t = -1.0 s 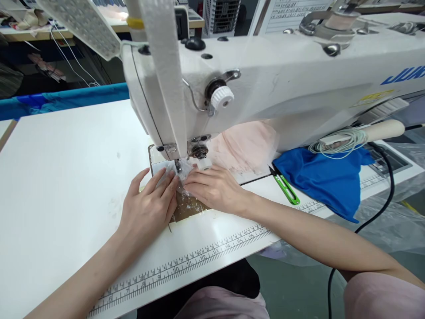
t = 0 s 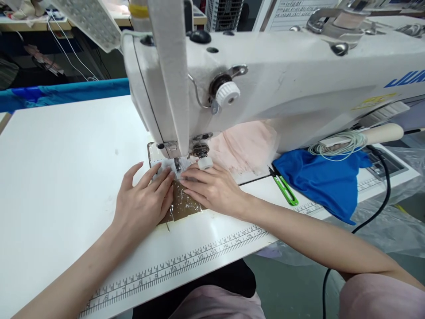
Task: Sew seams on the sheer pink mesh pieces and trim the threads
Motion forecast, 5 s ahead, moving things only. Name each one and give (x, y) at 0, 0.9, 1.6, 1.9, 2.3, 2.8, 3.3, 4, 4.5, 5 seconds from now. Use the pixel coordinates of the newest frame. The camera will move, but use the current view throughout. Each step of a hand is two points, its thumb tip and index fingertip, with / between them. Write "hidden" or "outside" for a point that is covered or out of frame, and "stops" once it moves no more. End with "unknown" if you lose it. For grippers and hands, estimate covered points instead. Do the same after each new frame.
sheer pink mesh piece: (179, 167) (171, 164) (178, 179) (171, 207) (126, 237) (154, 231) (136, 209) (105, 170) (90, 173) (75, 176)
left hand: (170, 187)/(176, 175) (170, 181)/(177, 166) (173, 193)/(182, 179) (156, 195)/(150, 208) (123, 193)/(116, 199) (148, 280)/(154, 267) (139, 227)/(125, 187) (108, 176)/(93, 149) unknown
right hand: (186, 188)/(180, 183) (185, 181)/(180, 173) (189, 190)/(183, 194) (191, 204)/(179, 183) (172, 213)/(169, 209) (149, 198)/(140, 208) (173, 206)/(153, 203) (128, 194)/(122, 185) (163, 208)/(151, 202) (271, 154)/(261, 155)

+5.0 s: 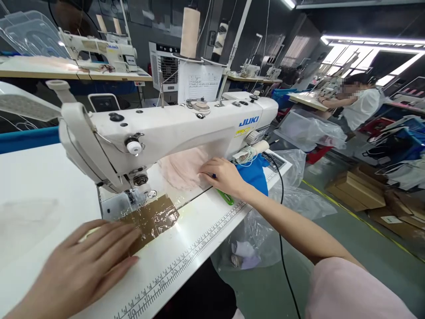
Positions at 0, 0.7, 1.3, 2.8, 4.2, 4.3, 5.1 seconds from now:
sheer pink mesh piece: hidden (208, 246) (139, 281) (139, 247) (146, 234) (146, 232) (144, 225)
right hand: (204, 173)/(199, 175) (179, 244)/(203, 232) (126, 235)/(143, 245) (136, 226)/(131, 226) (139, 211)/(136, 209) (143, 206)/(143, 201) (145, 210)/(147, 210)

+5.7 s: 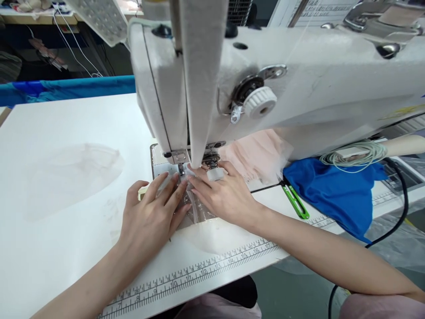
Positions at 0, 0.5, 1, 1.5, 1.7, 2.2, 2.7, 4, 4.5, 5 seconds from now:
sheer pink mesh piece: (194, 202) (194, 200) (189, 198) (190, 186) (192, 190) (191, 200) (190, 197) (188, 179) (188, 184) (189, 190)
left hand: (186, 199)/(187, 180) (184, 198)/(186, 177) (176, 224)/(178, 223) (184, 192)/(182, 204) (183, 197)/(180, 215) (179, 218)/(191, 212) (175, 216)/(190, 206) (177, 186)/(180, 185) (179, 191)/(182, 195) (177, 202)/(187, 191)
right hand: (195, 186)/(195, 182) (196, 183)/(193, 179) (211, 218)/(214, 224) (203, 184)/(195, 182) (202, 188)/(195, 188) (201, 208)/(200, 213) (200, 204)/(194, 206) (195, 179)/(190, 179) (194, 182)/(190, 186) (201, 193)/(192, 199)

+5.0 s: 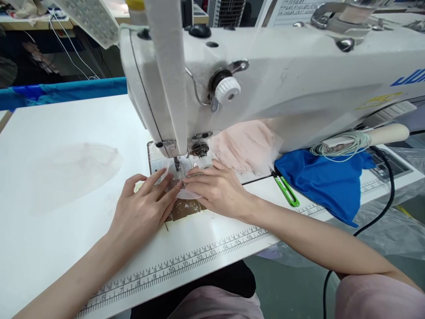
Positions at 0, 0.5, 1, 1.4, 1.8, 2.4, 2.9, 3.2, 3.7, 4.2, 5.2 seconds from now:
sheer pink mesh piece: (184, 182) (183, 177) (181, 174) (180, 172) (179, 171) (177, 169) (178, 169) (174, 166) (173, 171) (172, 186) (184, 190)
left hand: (173, 193)/(182, 183) (171, 187)/(182, 176) (168, 190)/(181, 182) (168, 185)/(178, 180) (168, 181)/(178, 177) (167, 178)/(176, 171) (168, 177)/(173, 168) (166, 177)/(169, 162) (171, 183)/(167, 174) (161, 182)/(165, 178) (176, 193)/(183, 177)
right hand: (195, 185)/(188, 190) (193, 178)/(186, 183) (191, 179)/(185, 182) (190, 178)/(185, 181) (188, 176)/(183, 179) (188, 173)/(183, 175) (188, 172)/(184, 172) (188, 172)/(182, 172) (186, 179)/(186, 180) (193, 181)/(180, 184) (195, 176)/(188, 173)

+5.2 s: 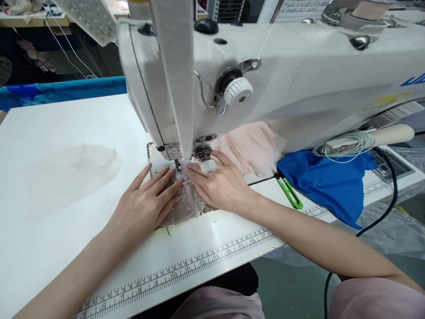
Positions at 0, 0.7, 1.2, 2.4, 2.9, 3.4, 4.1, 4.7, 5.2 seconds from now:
sheer pink mesh piece: (185, 193) (185, 193) (184, 189) (184, 196) (184, 194) (184, 192) (184, 189) (181, 180) (179, 174)
left hand: (177, 196)/(184, 180) (177, 196)/(185, 180) (181, 211)/(184, 189) (180, 190)/(183, 184) (172, 198)/(185, 184) (172, 197)/(187, 182) (173, 196)/(188, 181) (172, 196)/(187, 182) (172, 194)/(184, 180)
right hand: (197, 179)/(190, 175) (197, 178)/(189, 176) (197, 181)/(187, 181) (190, 185)/(185, 188) (195, 194)/(190, 200) (196, 192)/(190, 198) (196, 183)/(188, 189) (193, 185)/(187, 187) (192, 183)/(186, 182)

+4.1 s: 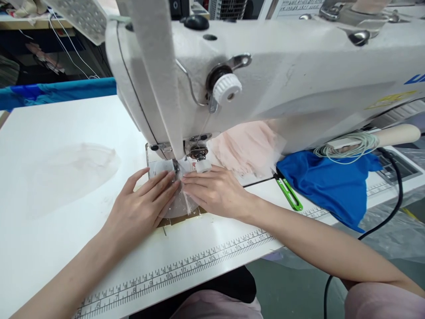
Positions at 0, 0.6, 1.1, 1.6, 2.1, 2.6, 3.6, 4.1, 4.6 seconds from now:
sheer pink mesh piece: (181, 190) (178, 180) (176, 174) (175, 175) (172, 169) (169, 165) (138, 159) (136, 174) (167, 213)
left hand: (169, 196)/(184, 181) (168, 196)/(184, 182) (169, 195)/(181, 180) (172, 200)/(178, 182) (171, 192)/(175, 175) (171, 188)/(174, 170) (159, 196)/(159, 175) (163, 215)/(167, 212) (166, 219)/(170, 215)
right hand: (193, 183)/(185, 189) (190, 186)/(184, 187) (189, 183)/(183, 182) (193, 183)/(182, 184) (193, 179)/(182, 177) (195, 179)/(182, 173) unknown

